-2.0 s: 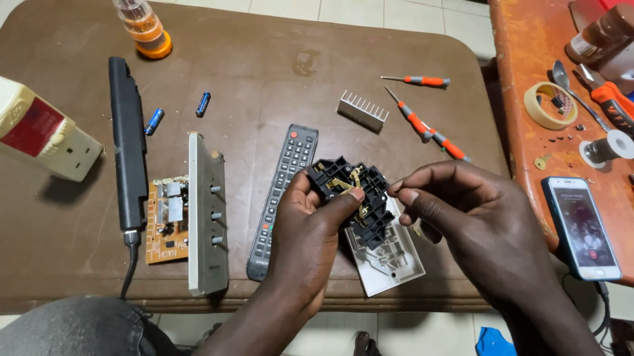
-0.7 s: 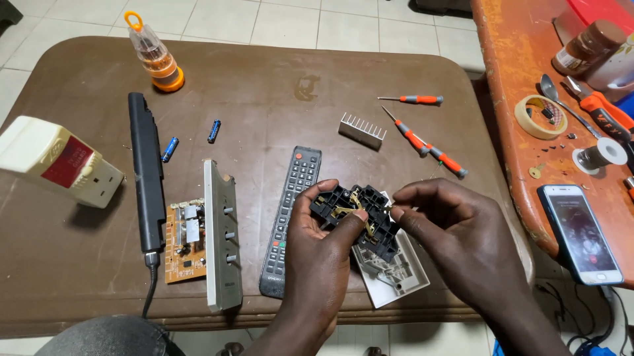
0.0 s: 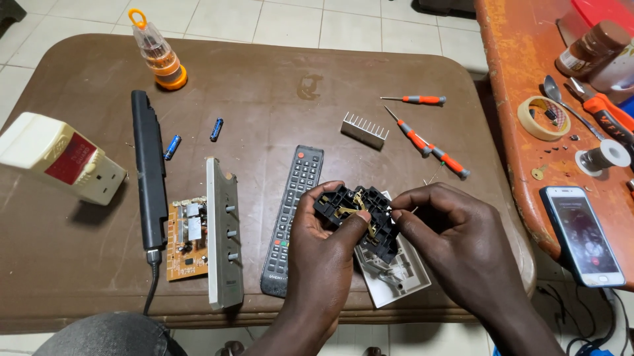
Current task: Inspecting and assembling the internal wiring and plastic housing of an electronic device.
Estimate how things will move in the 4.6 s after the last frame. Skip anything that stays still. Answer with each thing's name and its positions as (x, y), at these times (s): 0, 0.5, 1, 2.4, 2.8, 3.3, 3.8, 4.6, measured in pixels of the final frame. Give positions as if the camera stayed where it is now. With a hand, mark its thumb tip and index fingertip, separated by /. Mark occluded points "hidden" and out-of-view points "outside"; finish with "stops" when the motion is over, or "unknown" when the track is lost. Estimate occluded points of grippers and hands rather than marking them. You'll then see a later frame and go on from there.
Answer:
black socket mechanism with brass contacts: (361, 218) (360, 219) (360, 220) (361, 220) (361, 218) (346, 207) (348, 215) (361, 249)
small metal screw terminal: (388, 211) hidden hidden hidden hidden hidden hidden (407, 232)
left hand: (363, 213)/(341, 184) (366, 216)/(344, 188) (367, 216)/(345, 187) (366, 215)/(345, 186) (367, 213)/(343, 185) (352, 203)/(328, 174) (353, 212)/(326, 179) (363, 245)/(340, 207)
right hand: (398, 214)/(392, 209) (393, 218)/(388, 213) (393, 215)/(395, 209) (403, 202)/(395, 200) (409, 200)/(401, 204) (407, 191)/(404, 185) (389, 218)/(392, 207) (416, 238)/(416, 228)

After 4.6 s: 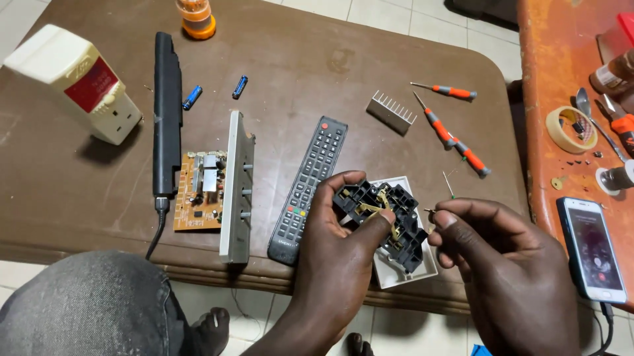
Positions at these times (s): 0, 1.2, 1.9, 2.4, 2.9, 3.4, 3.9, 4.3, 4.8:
black socket mechanism with brass contacts: (383, 221) (387, 222) (383, 220) (385, 223) (384, 224) (384, 224) (380, 221) (351, 192) (333, 177)
left hand: (388, 216)/(366, 177) (398, 225)/(373, 191) (391, 220)/(362, 170) (395, 223)/(371, 178) (393, 222)/(371, 181) (393, 221)/(368, 184) (383, 211)/(359, 181) (356, 182)/(326, 152) (334, 167)/(307, 141)
right hand: (440, 218)/(439, 209) (429, 218)/(439, 206) (418, 224)/(409, 220) (413, 227)/(407, 221) (416, 226)/(408, 224) (417, 221)/(408, 214) (428, 222)/(417, 213) (425, 237)/(421, 229) (440, 228)/(435, 216)

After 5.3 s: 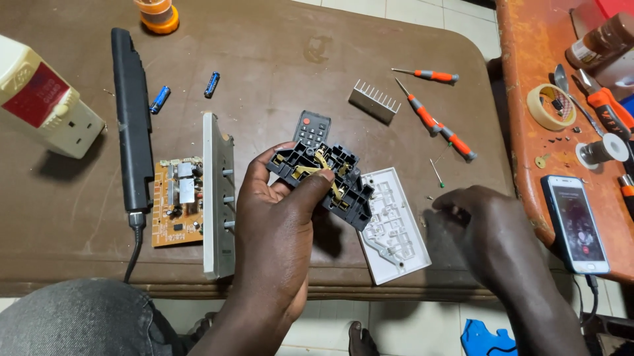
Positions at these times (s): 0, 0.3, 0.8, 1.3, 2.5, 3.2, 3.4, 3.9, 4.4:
black socket mechanism with brass contacts: (323, 181) (330, 186) (348, 199) (369, 221) (376, 242) (378, 246) stops
small brass terminal block: (423, 222) (425, 219) (429, 212) (435, 203) (395, 224) (397, 226) (397, 228) hidden hidden
left hand: (325, 173)/(297, 144) (331, 176)/(304, 149) (352, 192)/(328, 159) (373, 213)/(359, 168) (385, 238)/(379, 181) (387, 238)/(380, 182) (390, 243)/(380, 183) (390, 237)/(379, 179) (388, 240)/(382, 186)
right hand: (440, 217)/(435, 208) (431, 225)/(421, 229) (434, 219)/(433, 227) (443, 206)/(438, 196) (404, 237)/(392, 223) (407, 240)/(394, 223) (409, 241)/(394, 227) (418, 228)/(404, 223) (408, 232)/(409, 238)

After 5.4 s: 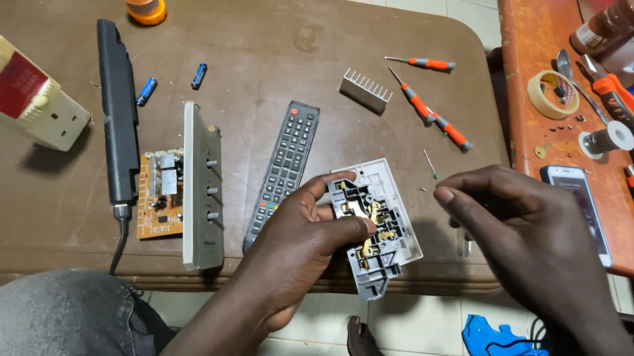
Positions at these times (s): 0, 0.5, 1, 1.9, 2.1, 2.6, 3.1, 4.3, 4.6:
black socket mechanism with brass contacts: (368, 234) (364, 233) (364, 227) (356, 222) (356, 217) (348, 211) stops
small green indicator lamp with wire leads: (432, 165) (432, 165) (432, 165) (432, 165) (432, 165) (419, 158) hidden (363, 190) (363, 192)
left hand: (370, 225)/(364, 176) (366, 223)/(359, 172) (368, 216)/(357, 166) (360, 212)/(350, 169) (360, 207)/(349, 164) (348, 199)/(340, 155) (349, 197)/(338, 155) (351, 203)/(340, 161) (350, 203)/(341, 160)
right hand: (441, 197)/(437, 196) (428, 238)/(383, 218) (425, 224)/(389, 204) (480, 218)/(486, 216) (456, 204)/(458, 200) (437, 179)/(434, 178) (436, 159)/(434, 164) (411, 196)/(400, 192) (415, 196)/(402, 192)

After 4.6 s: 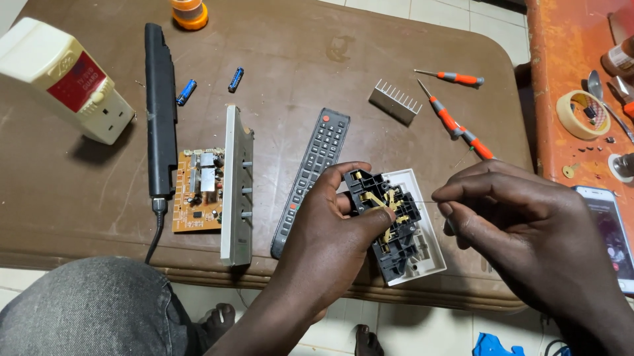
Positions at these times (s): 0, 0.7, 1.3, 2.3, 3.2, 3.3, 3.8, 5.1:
small green indicator lamp with wire leads: (426, 202) (425, 204) (427, 208) (440, 199) (444, 173) (442, 174) hidden (430, 215)
right hand: (450, 209)/(437, 204) (448, 210)/(438, 206) (449, 212)/(438, 208) (459, 203)/(443, 201) (461, 188)/(454, 173) (459, 188)/(457, 193) (431, 208)/(420, 209) (445, 218)/(440, 220)

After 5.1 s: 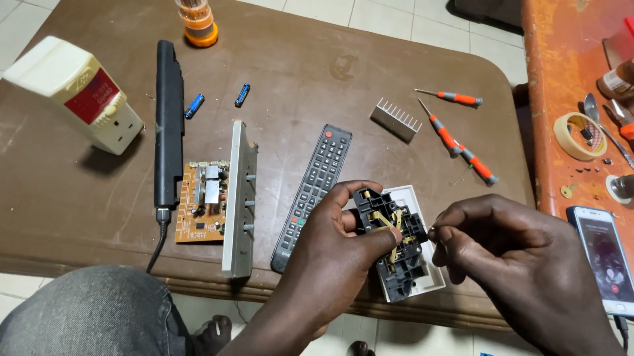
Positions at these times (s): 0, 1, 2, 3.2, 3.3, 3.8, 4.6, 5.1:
black socket mechanism with brass contacts: (390, 240) (392, 246) (396, 244) (351, 206) (350, 204) (352, 206) stops
small green indicator lamp with wire leads: (429, 234) hidden (436, 249) hidden hidden hidden hidden hidden
left hand: (396, 232)/(387, 192) (401, 238)/(393, 197) (398, 238)/(392, 195) (357, 194)/(338, 156) (355, 191)/(338, 152) (357, 193)/(340, 156) (359, 195)/(341, 157) (361, 197)/(347, 162)
right hand: (444, 235)/(440, 237) (430, 240)/(419, 238) (444, 230)/(434, 223) (461, 234)/(456, 234) (459, 234)/(450, 228) (430, 228)/(417, 229) (442, 223)/(437, 223) (424, 244)/(431, 247)

